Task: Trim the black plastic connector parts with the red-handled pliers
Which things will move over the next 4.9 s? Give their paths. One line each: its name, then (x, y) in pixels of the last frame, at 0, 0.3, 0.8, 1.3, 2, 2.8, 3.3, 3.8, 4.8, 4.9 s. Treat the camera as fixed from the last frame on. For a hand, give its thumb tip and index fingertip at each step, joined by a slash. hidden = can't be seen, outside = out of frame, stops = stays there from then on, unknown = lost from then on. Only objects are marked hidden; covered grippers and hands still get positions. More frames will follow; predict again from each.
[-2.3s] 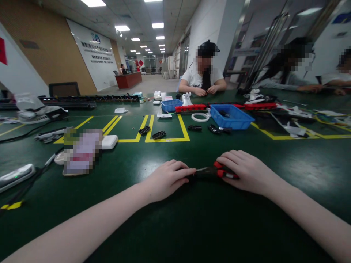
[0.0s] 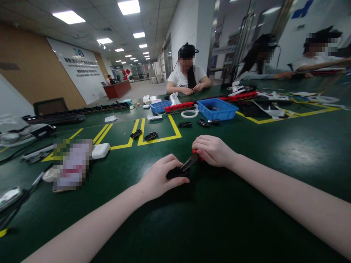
left hand: (187, 179)/(185, 170) (187, 179)/(184, 170) (188, 178)/(182, 170) (187, 179)/(182, 168) (186, 179)/(184, 171) (185, 178)/(182, 169) (183, 178)/(182, 170) (183, 179)/(182, 173) (181, 176)/(186, 164) (180, 176)/(186, 164)
right hand: (196, 150)/(194, 154) (196, 151)/(196, 157) (196, 150)/(196, 156) (195, 151)/(196, 156) (195, 151)/(196, 157) (191, 166)/(198, 160) (194, 165)/(198, 162) (195, 166)/(199, 163) (193, 163)/(196, 159) (193, 163)/(196, 159)

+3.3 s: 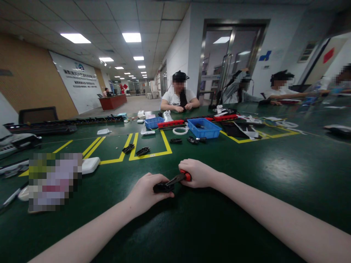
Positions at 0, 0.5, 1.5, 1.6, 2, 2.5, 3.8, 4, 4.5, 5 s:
red-handled pliers: (182, 176) (182, 178) (181, 175) (181, 175) (181, 171) (180, 171) (180, 171) (181, 171) (181, 171) (182, 166)
black plastic connector: (163, 188) (164, 191) (162, 190) (162, 190) (161, 183) stops
left hand: (170, 194)/(169, 186) (170, 195)/(170, 188) (168, 192)/(173, 180) (167, 192)/(173, 179) (168, 184)/(170, 169) (168, 182)/(168, 173) (170, 182)/(172, 175) (170, 183)/(171, 173) stops
right hand: (181, 181)/(185, 177) (183, 182)/(186, 178) (181, 179)/(184, 175) (181, 178)/(184, 174) (181, 174)/(183, 170) (181, 174)/(183, 170) (181, 175)/(183, 171) (181, 175)/(184, 172) (181, 174)/(184, 172) (182, 170)/(184, 166)

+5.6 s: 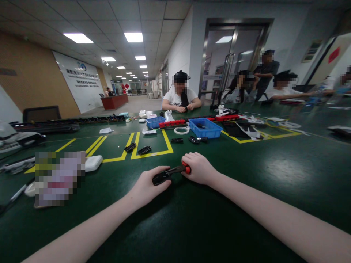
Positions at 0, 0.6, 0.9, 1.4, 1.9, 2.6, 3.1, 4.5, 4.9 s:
left hand: (170, 181)/(171, 168) (170, 180)/(171, 169) (171, 180)/(173, 171) (170, 181)/(171, 169) (170, 181)/(171, 168) (171, 179)/(173, 175) (174, 187)/(176, 179) (174, 189)/(177, 182) (174, 188)/(176, 182)

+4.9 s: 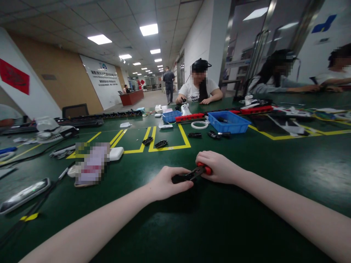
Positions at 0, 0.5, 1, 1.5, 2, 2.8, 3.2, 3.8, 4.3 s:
red-handled pliers: (201, 169) (199, 169) (202, 165) (205, 163) (205, 160) (205, 162) (206, 162) stops
left hand: (193, 184)/(195, 178) (192, 184)/(195, 176) (190, 179)/(193, 171) (190, 180)/(192, 169) (189, 177)/(190, 167) (189, 178)/(190, 166) (189, 177)/(191, 167) (189, 179)/(190, 167) (187, 180)/(188, 169)
right hand: (201, 172)/(200, 169) (199, 174)/(194, 163) (205, 168)/(199, 155) (208, 164)/(205, 152) (209, 161)/(206, 152) (210, 164)/(207, 157) (210, 164)/(209, 157) (209, 162)/(207, 155) (210, 158)/(208, 150)

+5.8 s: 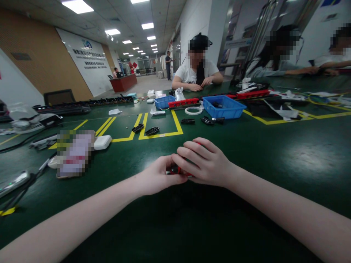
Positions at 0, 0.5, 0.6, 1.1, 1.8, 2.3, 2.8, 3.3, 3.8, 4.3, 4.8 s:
red-handled pliers: (180, 170) (194, 151) (194, 150) (196, 146) (196, 149) stops
black plastic connector: (172, 169) (171, 164) (171, 164) (171, 164) (171, 162) (169, 161) (169, 161) (168, 160) (166, 157) stops
right hand: (181, 168)/(174, 158) (199, 151)/(198, 141) (200, 149)/(197, 139) (201, 146)/(198, 135) (197, 156)/(199, 142) (197, 156)/(199, 143) stops

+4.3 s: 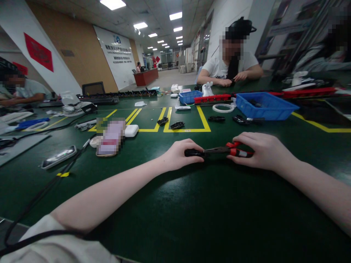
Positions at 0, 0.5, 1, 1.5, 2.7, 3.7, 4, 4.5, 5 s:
right hand: (229, 156)/(231, 146) (228, 156)/(231, 146) (229, 154)/(233, 144) (230, 153)/(234, 141) (230, 153)/(233, 143) (228, 154)/(233, 144) (229, 154)/(233, 144) (228, 155)/(233, 144) (227, 151)/(232, 138)

